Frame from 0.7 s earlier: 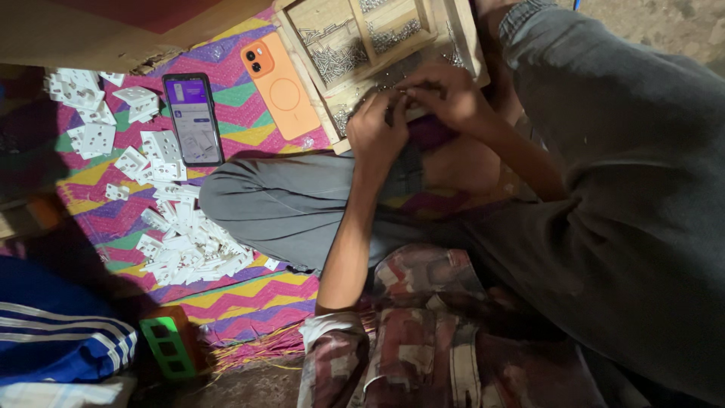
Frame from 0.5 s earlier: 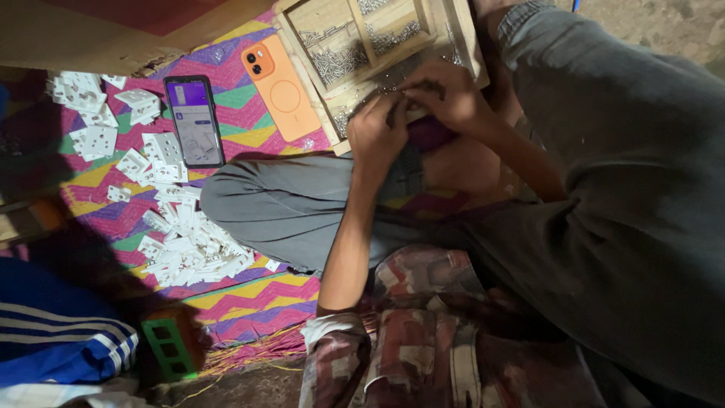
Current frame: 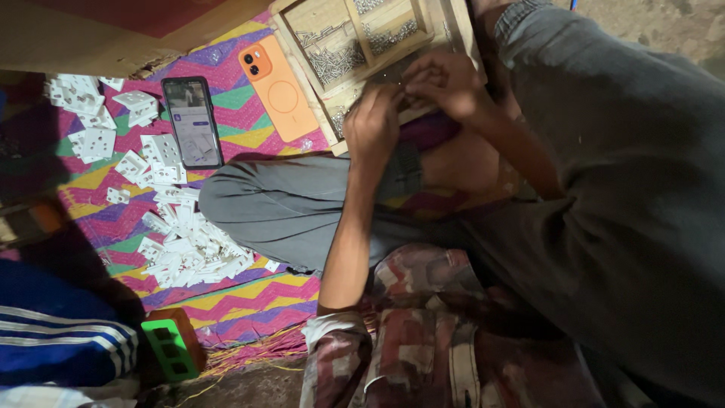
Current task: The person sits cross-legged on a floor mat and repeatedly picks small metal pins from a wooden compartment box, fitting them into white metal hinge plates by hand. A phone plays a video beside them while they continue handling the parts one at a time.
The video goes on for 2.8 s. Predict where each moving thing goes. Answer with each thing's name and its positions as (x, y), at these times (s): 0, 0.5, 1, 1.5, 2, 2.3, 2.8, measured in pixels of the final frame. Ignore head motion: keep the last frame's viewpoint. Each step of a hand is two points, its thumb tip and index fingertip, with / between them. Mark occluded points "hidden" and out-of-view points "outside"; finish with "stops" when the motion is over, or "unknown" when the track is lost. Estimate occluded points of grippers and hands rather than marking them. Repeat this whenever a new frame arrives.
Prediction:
right hand: (414, 87)/(408, 75) (411, 82)/(402, 72) (410, 89)/(401, 79) (405, 89)/(396, 76) (404, 90)/(392, 80) (404, 91)/(393, 80) (405, 93)/(402, 84)

